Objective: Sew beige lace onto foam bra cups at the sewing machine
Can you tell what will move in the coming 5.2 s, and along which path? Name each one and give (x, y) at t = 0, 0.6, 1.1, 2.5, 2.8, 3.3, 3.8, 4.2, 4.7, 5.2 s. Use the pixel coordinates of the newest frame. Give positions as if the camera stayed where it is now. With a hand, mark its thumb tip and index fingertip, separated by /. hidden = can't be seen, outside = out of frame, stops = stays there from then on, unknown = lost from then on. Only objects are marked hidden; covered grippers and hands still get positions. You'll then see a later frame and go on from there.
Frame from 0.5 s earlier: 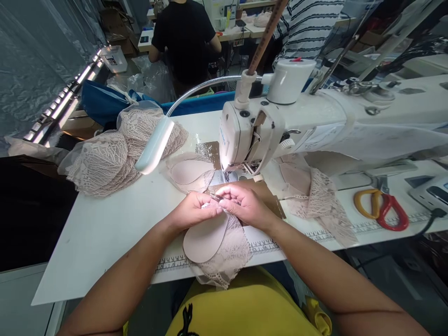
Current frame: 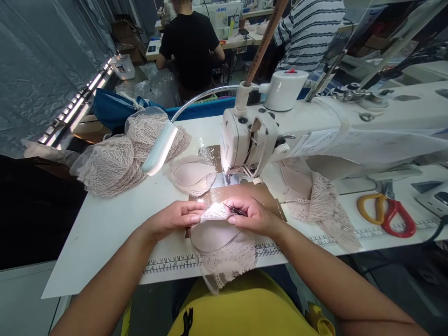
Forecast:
dark metal thread snips: (236, 211) (235, 202) (227, 209) (226, 199) (221, 197) (218, 191) (215, 191) (217, 197) (216, 193) (218, 194)
foam bra cup with wide lace panel: (219, 239) (218, 240) (220, 245) (233, 247) (230, 247) (232, 247) (231, 245) (232, 246) (233, 246) (236, 245)
foam bra cup edged with beige lace: (193, 175) (193, 175) (193, 175) (188, 218) (183, 225) (187, 230) (186, 228) (188, 229) (190, 230) (193, 227)
left hand: (203, 219)/(211, 210) (217, 209)/(215, 212) (222, 216)/(218, 221) (199, 190)/(194, 188) (194, 196)/(195, 194) (201, 202)/(197, 201) (201, 199)/(204, 201) (204, 200)/(206, 200) (206, 203)/(206, 207) (196, 204)/(194, 207)
right hand: (228, 219)/(230, 221) (227, 205)/(218, 199) (220, 212)/(217, 214) (213, 210)/(209, 195) (210, 208)/(211, 207) (207, 198)/(212, 200) (213, 194)/(205, 187) (208, 202)/(205, 198) (211, 196)/(209, 195) (214, 200)/(217, 200)

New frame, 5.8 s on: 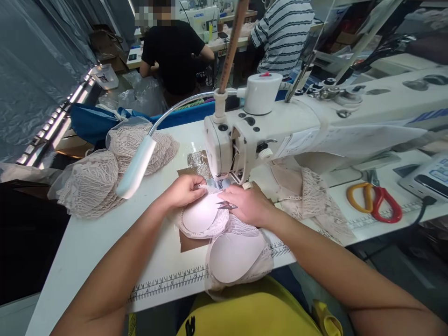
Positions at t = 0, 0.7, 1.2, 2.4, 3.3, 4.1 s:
foam bra cup edged with beige lace: (202, 215) (205, 208) (205, 205) (203, 204) (201, 196) (199, 192)
left hand: (207, 190)/(204, 192) (216, 207)/(219, 193) (217, 207)/(222, 194) (213, 203)/(220, 189) (213, 200)/(223, 192) (213, 198)/(219, 190)

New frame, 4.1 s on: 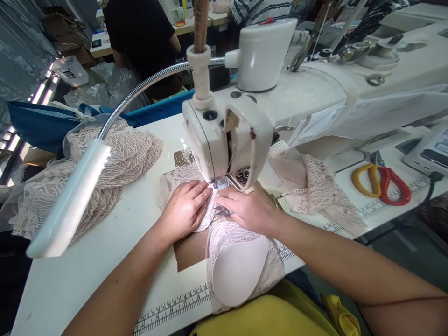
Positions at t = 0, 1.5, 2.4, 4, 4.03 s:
dark metal thread snips: (223, 212) (226, 213) (225, 207) (241, 221) (239, 222)
foam bra cup with wide lace panel: (242, 266) (242, 267) (242, 266) (231, 261) (229, 261)
foam bra cup edged with beige lace: (190, 198) (189, 196) (186, 195) (181, 210) (178, 213)
left hand: (208, 203)/(214, 192) (213, 212)/(219, 201) (212, 208)/(216, 196) (169, 204)/(162, 212) (167, 209)/(160, 216)
right hand: (223, 212)/(218, 201) (231, 211)/(219, 204) (227, 207)/(220, 195) (242, 225)/(238, 225) (239, 226)/(235, 226)

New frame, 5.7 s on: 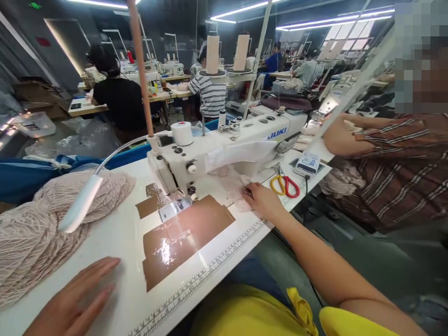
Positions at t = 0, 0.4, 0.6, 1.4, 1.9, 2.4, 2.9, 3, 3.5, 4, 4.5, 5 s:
dark metal thread snips: (248, 191) (256, 218) (253, 265) (200, 271) (163, 275) (160, 275) (235, 207) stops
beige lace-covered bra cup: hidden (249, 214) (246, 257) outside outside outside outside (169, 327) (211, 311) (212, 255) (185, 327) (197, 334)
beige mesh and lace panel: hidden hidden hidden outside (109, 296) (111, 291) (108, 307) (108, 307) (133, 277) outside stops
left hand: (118, 284)/(127, 261) (213, 218)/(218, 217) (246, 232)/(243, 229) outside (144, 322)/(156, 287) (149, 320)/(157, 268) (152, 317)/(163, 294) (165, 304)/(173, 286) (149, 296)/(149, 269) (106, 335)/(80, 299) (182, 323)/(189, 320) outside/(185, 304)
right hand: (244, 194)/(244, 191) (250, 221)/(253, 226) (259, 285)/(252, 279) (226, 204)/(218, 200) (152, 293)/(151, 293) (148, 297)/(141, 297) (196, 254)/(182, 233) (186, 286)/(162, 270) (204, 294)/(213, 287) (208, 310)/(211, 316) (200, 328)/outside (190, 308)/(202, 296)

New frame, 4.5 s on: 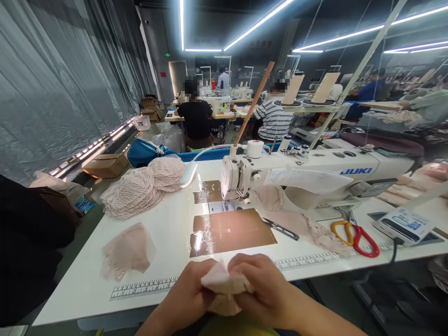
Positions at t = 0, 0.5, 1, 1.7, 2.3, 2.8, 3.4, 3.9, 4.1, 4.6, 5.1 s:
beige lace-covered bra cup: (225, 287) (235, 298) (227, 280) (222, 249) (226, 268) (218, 273) (222, 275) (225, 268) (218, 259) (211, 219) (214, 226)
left hand: (219, 287)/(225, 289) (203, 323)/(228, 272) (216, 282)/(221, 278) (192, 251)/(223, 252) (206, 286)/(206, 252) (215, 278)/(219, 258) (219, 260)/(218, 267) (227, 253)/(223, 260) (210, 234)/(207, 240) (227, 220)/(229, 228) (229, 218)/(233, 217)
right hand: (240, 292)/(239, 297) (229, 280)/(239, 279) (233, 266)/(226, 241) (239, 247)/(241, 260) (229, 260)/(226, 258) (222, 257)/(229, 266) (223, 257)/(221, 254) (226, 246)/(231, 252) (231, 236)/(230, 240) (241, 216)/(234, 219) (240, 223)/(231, 222)

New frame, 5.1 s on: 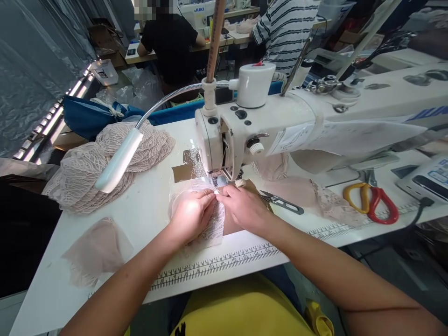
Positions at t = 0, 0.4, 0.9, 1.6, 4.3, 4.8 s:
beige lace-covered bra cup: (197, 211) (198, 193) (193, 187) (115, 247) stops
left hand: (215, 202)/(221, 198) (211, 194)/(216, 188) (209, 190)/(212, 185) (119, 217)/(118, 205) unknown
right hand: (230, 202)/(219, 201) (230, 197)/(216, 192) (231, 200)/(217, 196) (226, 196)/(217, 192) unknown

